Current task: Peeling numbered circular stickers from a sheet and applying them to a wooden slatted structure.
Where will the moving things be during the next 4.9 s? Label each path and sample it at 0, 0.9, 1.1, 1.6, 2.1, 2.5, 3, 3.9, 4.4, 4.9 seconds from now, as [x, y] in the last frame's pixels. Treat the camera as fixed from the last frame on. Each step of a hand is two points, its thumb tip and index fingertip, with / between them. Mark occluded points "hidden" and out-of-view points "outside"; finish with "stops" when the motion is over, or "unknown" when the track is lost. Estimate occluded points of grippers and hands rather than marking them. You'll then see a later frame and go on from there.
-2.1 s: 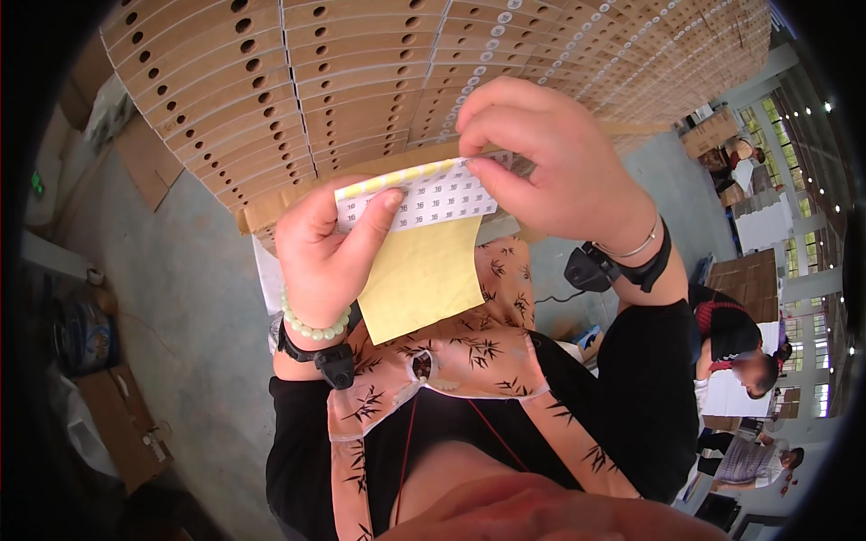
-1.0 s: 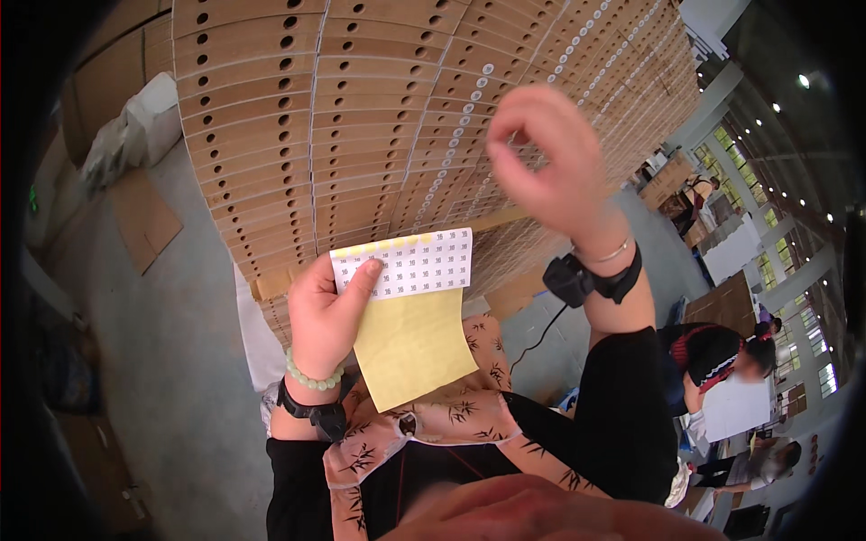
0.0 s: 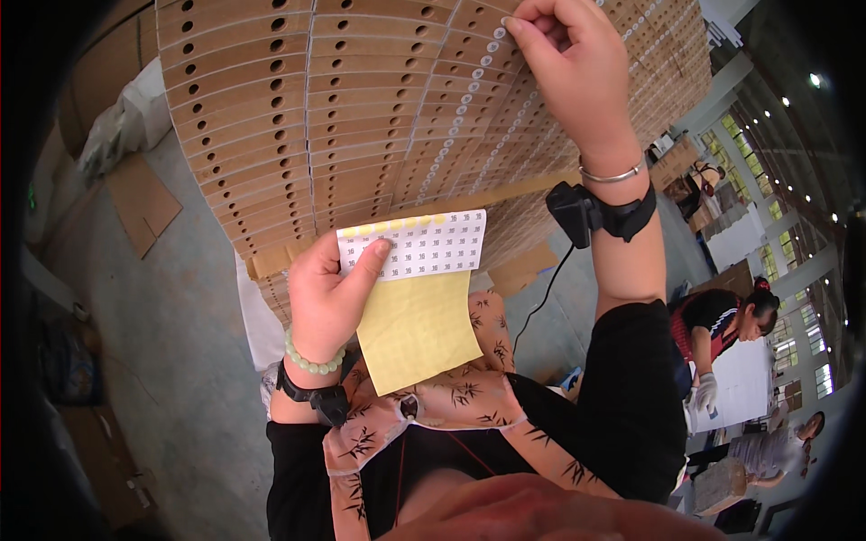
sticker sheet with yellow backing: [414, 295] [434, 296] [462, 303] [448, 336] [438, 337] [426, 342] [423, 341] [425, 318] stops
left hand: [381, 248]/[379, 240] [396, 263]/[388, 244] [404, 265]/[406, 237] [410, 286]/[408, 279] [404, 282]/[405, 274] [407, 284]/[407, 277] [413, 285]/[415, 275] [410, 269]/[408, 263] stops
right hand: [518, 23]/[530, 16] [480, 248]/[473, 227] [458, 269]/[456, 262] [446, 295]/[448, 288] [436, 288]/[435, 282] [429, 289]/[432, 287] [432, 292]/[438, 291] outside outside outside

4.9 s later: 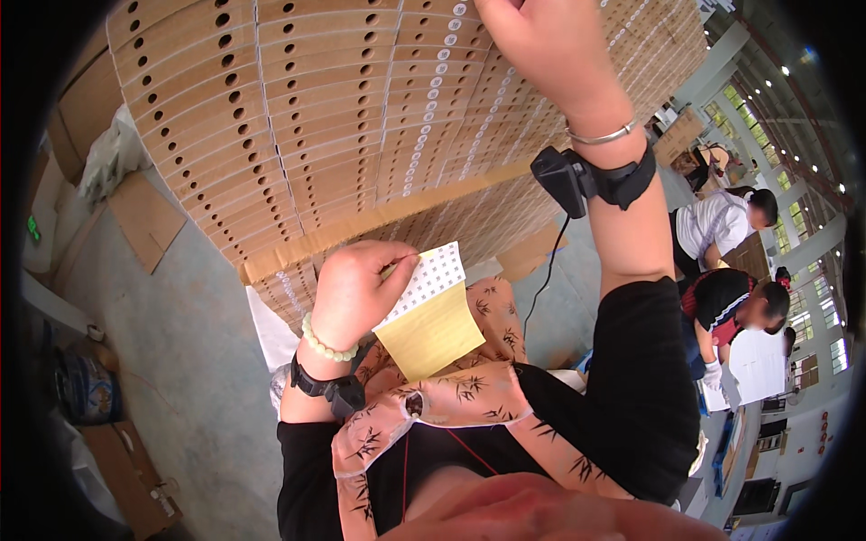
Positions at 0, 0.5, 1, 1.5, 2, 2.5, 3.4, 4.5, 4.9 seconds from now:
sticker sheet with yellow backing: [426, 310] [426, 310] [426, 305] [419, 309] [421, 311] [428, 291] [432, 303] [428, 316] [428, 308]
left hand: [411, 262]/[410, 257] [406, 262]/[404, 254] [402, 254]/[402, 249] [406, 259]/[406, 252] [412, 265]/[411, 259] [414, 270]/[422, 257] [413, 283]/[428, 263] [416, 266]/[419, 255] [411, 257]/[409, 250]
right hand: outside outside [452, 218]/[448, 210] [446, 233]/[444, 233] [452, 242]/[454, 240] [460, 249]/[462, 245] [465, 257]/[469, 251] [470, 259]/[461, 256] [517, 87]/[522, 79]

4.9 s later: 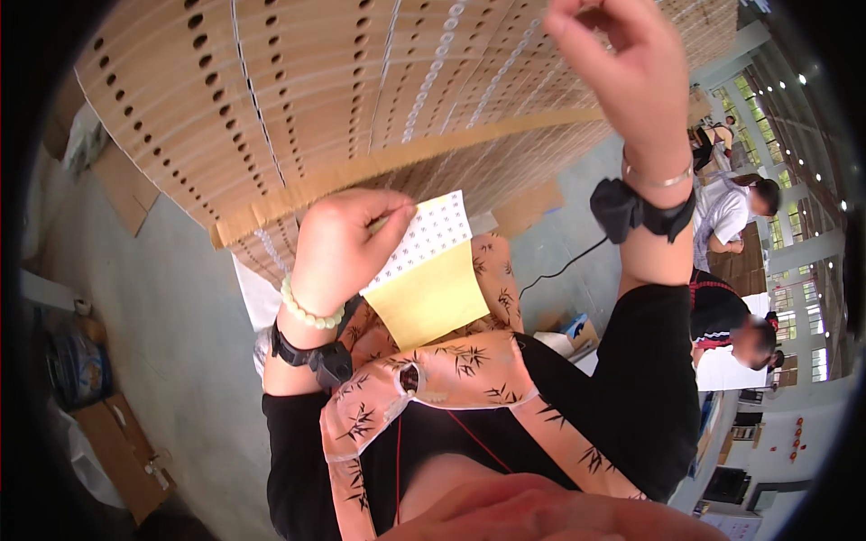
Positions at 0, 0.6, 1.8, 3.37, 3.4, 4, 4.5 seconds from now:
right hand: [560, 29]/[567, 21] outside [469, 179]/[464, 171] [523, 86]/[531, 73] [545, 42]/[556, 29] outside outside

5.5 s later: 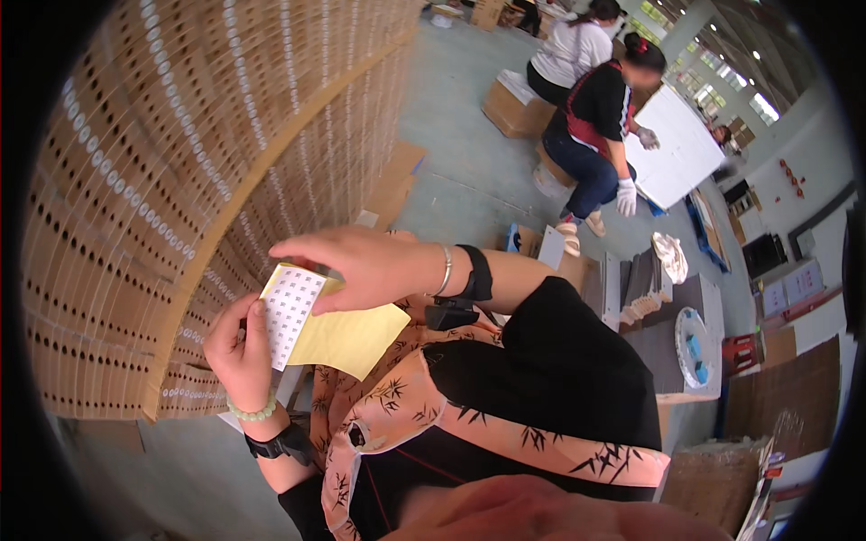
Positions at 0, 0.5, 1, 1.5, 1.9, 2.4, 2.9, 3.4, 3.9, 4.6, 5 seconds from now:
sticker sheet with yellow backing: [322, 326] [332, 296] [336, 311] [361, 301] [376, 296] [382, 296] [340, 266] [328, 244] [275, 227] [269, 239] [267, 256]
left hand: [259, 304]/[257, 298] [258, 316]/[258, 308] [274, 307]/[288, 305] [305, 301]/[314, 297] [332, 297]/[335, 288] [333, 277]/[337, 270] [326, 258]/[321, 251] [317, 227]/[309, 216] [250, 207]/[247, 195] [255, 191]/[249, 178] [255, 193]/[249, 181]
right hand: [316, 301]/[277, 256] [345, 287]/[309, 249] [347, 294]/[321, 266] [360, 277]/[349, 256] [380, 279]/[376, 265] [385, 262]/[379, 252] [363, 243]/[349, 232] [346, 214]/[352, 205] [316, 169]/[308, 159] [257, 166]/[251, 154] [258, 165]/[253, 155]

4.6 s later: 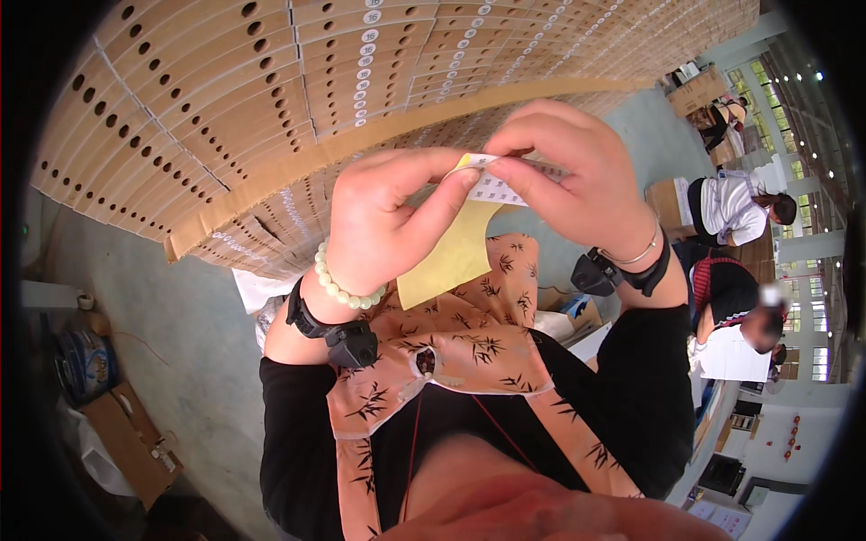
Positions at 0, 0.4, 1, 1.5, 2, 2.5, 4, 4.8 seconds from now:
sticker sheet with yellow backing: [457, 230] [446, 242] [461, 245] [455, 242] [459, 251] [421, 221] [438, 237] [435, 230]
left hand: [469, 178]/[474, 164] [471, 182]/[474, 169] [450, 170]/[457, 162] [427, 169]/[432, 152] [430, 182]/[433, 166] [400, 164]/[399, 146] [395, 160]/[399, 148] [391, 167]/[394, 152]
right hand: [494, 168]/[497, 154] [499, 171]/[503, 161] [594, 22]/[606, 2] unknown

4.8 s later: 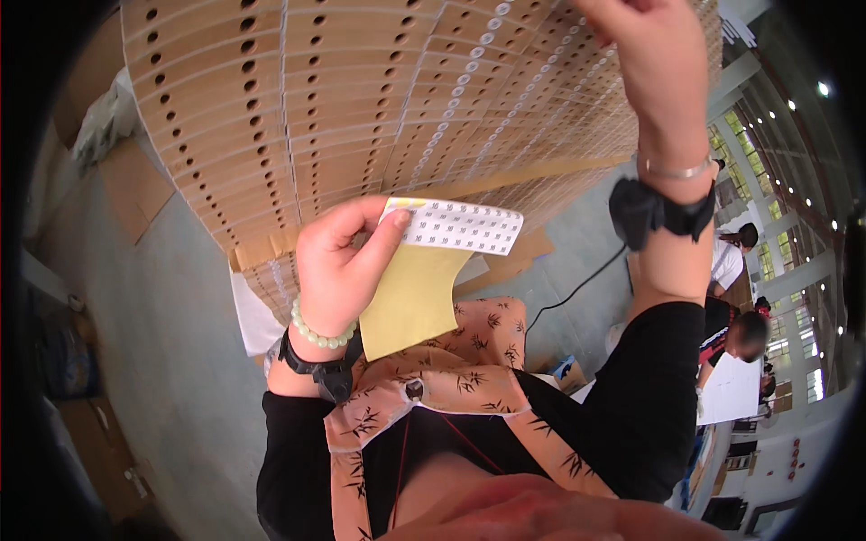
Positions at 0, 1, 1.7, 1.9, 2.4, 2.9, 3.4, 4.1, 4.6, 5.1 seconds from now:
sticker sheet with yellow backing: [425, 269] [402, 266] [428, 278] [433, 280] [430, 280] [422, 274] [415, 271] [418, 277] [430, 280] [428, 280]
left hand: [395, 220]/[397, 210] [396, 220]/[395, 211] [402, 219]/[407, 212] [398, 220]/[402, 216] [404, 222]/[405, 215] [395, 224]/[396, 216] [404, 229]/[404, 218] [404, 222]/[409, 218] [401, 224]/[409, 219] [405, 222]/[412, 226]
right hand: [540, 3]/outside [438, 201]/[440, 194] outside outside outside [491, 92]/[496, 75] [442, 223]/[442, 212] [452, 221]/[450, 215] outside outside

